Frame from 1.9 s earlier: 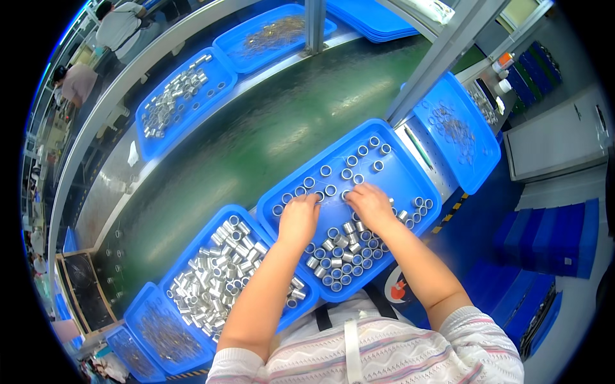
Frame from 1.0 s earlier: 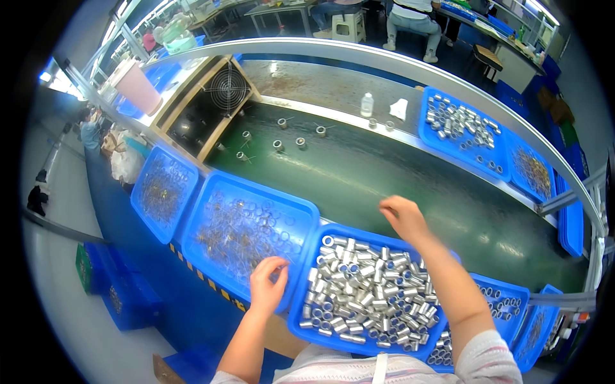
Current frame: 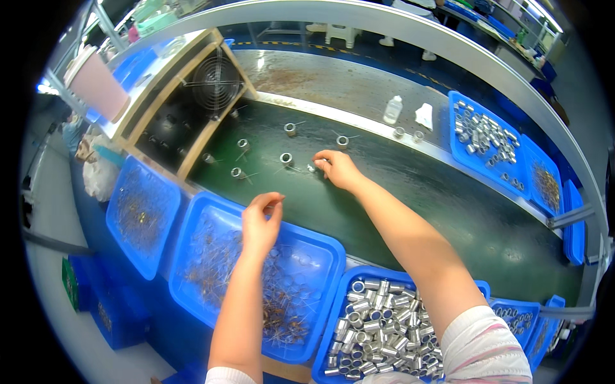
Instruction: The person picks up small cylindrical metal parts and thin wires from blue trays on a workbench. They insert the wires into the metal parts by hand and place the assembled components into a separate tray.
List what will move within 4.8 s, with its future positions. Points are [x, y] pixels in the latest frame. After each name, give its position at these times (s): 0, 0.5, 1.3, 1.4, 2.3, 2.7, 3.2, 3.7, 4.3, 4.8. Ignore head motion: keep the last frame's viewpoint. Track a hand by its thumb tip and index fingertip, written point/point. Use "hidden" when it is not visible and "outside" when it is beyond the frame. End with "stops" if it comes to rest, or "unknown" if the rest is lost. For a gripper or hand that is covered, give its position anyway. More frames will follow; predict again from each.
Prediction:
metal cylinder with wire coil: [342, 142] [342, 142] [349, 138] [354, 144] [484, 162] stops
metal cylinder with wire coil: [312, 167] [309, 175] hidden hidden hidden hidden [426, 249] hidden hidden hidden
metal cylinder with wire coil: [286, 159] [286, 159] [287, 159] [287, 162] [456, 142] [461, 151] hidden hidden hidden hidden
metal cylinder with wire coil: [290, 129] [290, 129] [290, 129] [290, 129] [290, 129] [290, 129] [290, 129] [290, 129] [311, 131] [325, 130]
metal cylinder with wire coil: [236, 173] [236, 173] [236, 173] [236, 173] [236, 173] [236, 173] [236, 173] [236, 173] [236, 173] [261, 181]
left hand: [278, 203]/[280, 196] [289, 206]/[290, 201] [283, 155]/[284, 154] [282, 159]/[283, 157] [449, 144]/[447, 141] [456, 150]/[457, 146] [252, 203]/[253, 197] [262, 268]/[265, 264] [246, 181]/[245, 174] [260, 183]/[259, 179]
right hand: [315, 163]/[314, 160] [317, 172]/[323, 168] [352, 143]/[352, 145] [358, 148]/[358, 149] [496, 166]/[495, 163] [496, 204]/[491, 206] [408, 249]/[404, 249] [362, 255]/[356, 254] [308, 136]/[310, 129] [326, 133]/[325, 134]

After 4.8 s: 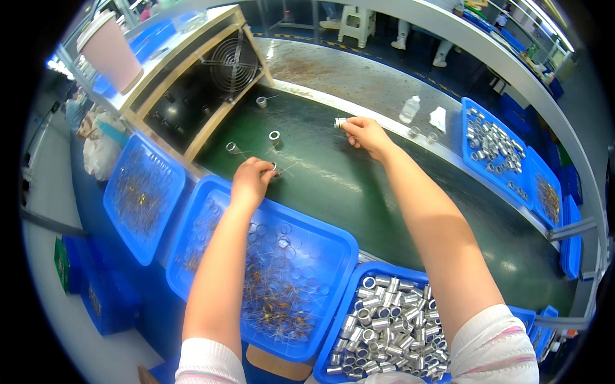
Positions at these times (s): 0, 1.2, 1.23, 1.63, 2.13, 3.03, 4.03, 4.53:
metal cylinder with wire coil: hidden hidden hidden [527, 257] [498, 378] hidden hidden hidden
metal cylinder with wire coil: [340, 123] [491, 175] [491, 175] [486, 172] [486, 172] hidden hidden hidden
metal cylinder with wire coil: [273, 169] [451, 224] [452, 224] [483, 216] [516, 173] hidden hidden hidden
metal cylinder with wire coil: [275, 138] [275, 138] [275, 138] [275, 138] [275, 138] hidden [292, 142] [307, 149]
left hand: [271, 171]/[270, 167] [429, 228]/[433, 222] [430, 228]/[434, 222] [467, 215]/[470, 210] [511, 173]/[510, 169] [460, 244]/[464, 241] [285, 368]/[285, 365] [287, 364]/[287, 361]
right hand: [342, 126]/[340, 127] [499, 177]/[499, 177] [499, 179]/[499, 178] [524, 258]/[525, 253] [496, 379]/[500, 372] [489, 370]/[499, 365] [296, 154]/[296, 145] [308, 148]/[310, 145]

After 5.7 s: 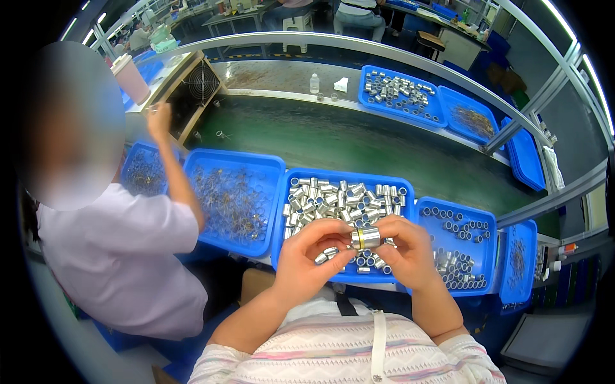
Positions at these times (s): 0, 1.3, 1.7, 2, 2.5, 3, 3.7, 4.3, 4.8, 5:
metal cylinder with wire coil: [365, 238] [397, 305] [405, 307] [375, 290] [341, 251] [356, 263] [315, 224] hidden hidden hidden
left hand: [351, 253]/[348, 226] [377, 307]/[379, 277] [379, 309]/[379, 281] [362, 295]/[359, 270] [322, 260]/[325, 250] [290, 267]/[303, 257] [254, 193]/[249, 183] [236, 213]/[236, 206] [249, 244]/[249, 240] [256, 250]/[257, 246]
right hand: [371, 247]/[371, 235] [380, 304]/[392, 293] [386, 305]/[398, 295] [370, 293]/[375, 284] [350, 252]/[347, 252] [367, 257]/[363, 259] [325, 238]/[329, 230] [342, 227]/[340, 225] [310, 220]/[308, 216] [309, 219]/[305, 216]

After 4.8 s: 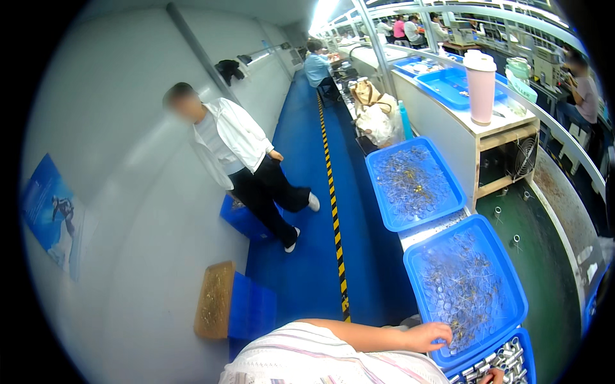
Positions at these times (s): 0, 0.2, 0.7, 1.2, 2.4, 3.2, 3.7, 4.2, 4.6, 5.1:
metal cylinder with wire coil: [516, 239] [516, 239] [516, 239] [516, 239] [516, 239] [516, 239] [516, 239] [516, 239] [516, 239] [524, 256]
left hand: [441, 346]/[446, 344] [438, 355]/[443, 353] [445, 345]/[459, 342] [455, 333]/[470, 331] [428, 348]/[430, 352] [421, 362]/[425, 363] [421, 360]/[422, 364] [425, 360]/[427, 363] [420, 337]/[426, 338] [421, 326]/[425, 326]
right hand: [483, 369]/[485, 364] [486, 372]/[487, 367] outside outside outside outside outside outside [508, 304]/[514, 297] [525, 261]/[528, 261]

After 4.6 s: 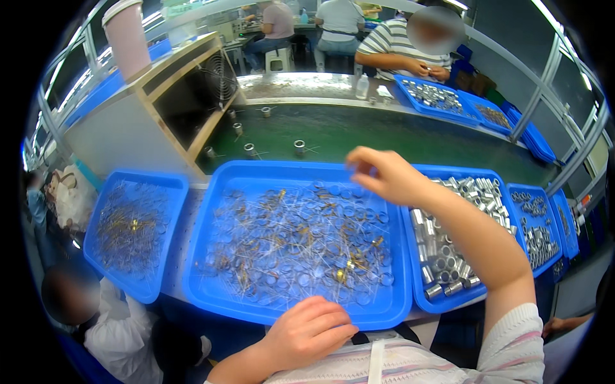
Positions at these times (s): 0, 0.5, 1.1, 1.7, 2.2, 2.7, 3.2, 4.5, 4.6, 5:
metal cylinder with wire coil: [300, 147] [307, 143] [413, 296] [425, 304] [419, 308] [416, 311] [412, 309] hidden hidden hidden
metal cylinder with wire coil: [250, 150] [250, 150] [250, 150] [250, 150] [250, 150] [250, 150] [250, 150] [274, 152] [279, 151] [341, 231]
left hand: [346, 335]/[353, 326] [325, 329]/[328, 325] [396, 303]/[392, 280] [411, 315]/[410, 291] [405, 321]/[408, 294] [403, 326]/[404, 300] [396, 321]/[397, 295] [319, 325]/[321, 319] [314, 323]/[316, 318] [313, 270]/[315, 244]
right hand: [357, 182]/[353, 169] [314, 146]/[317, 144] [416, 304]/[421, 294] [421, 315]/[427, 306] [413, 316]/[424, 306] [409, 321]/[423, 312] [407, 317]/[422, 310] [273, 151]/[276, 147] [279, 147]/[283, 144] [351, 228]/[351, 220]

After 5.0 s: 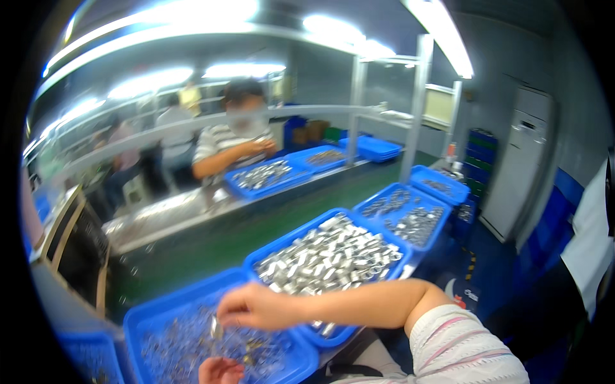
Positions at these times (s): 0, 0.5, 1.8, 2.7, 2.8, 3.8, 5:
metal cylinder with wire coil: [217, 328] [292, 349] [293, 346] [297, 351] [297, 351] [308, 296] hidden
metal cylinder with wire coil: [140, 275] [140, 275] [140, 275] [140, 275] [140, 275] [140, 275] [156, 267]
gold coil ring with thin wires: hidden hidden [298, 351] [302, 355] [302, 356] [242, 371] hidden
left hand: [223, 363]/[214, 346] [279, 362]/[268, 352] [298, 362]/[281, 345] [305, 366]/[291, 350] [305, 366]/[290, 350] [245, 381]/[238, 366] outside
right hand: [223, 324]/[221, 318] [307, 354]/[301, 349] [309, 356]/[307, 345] [313, 359]/[310, 348] [312, 359]/[309, 348] [320, 302]/[319, 292] [159, 261]/[160, 258]

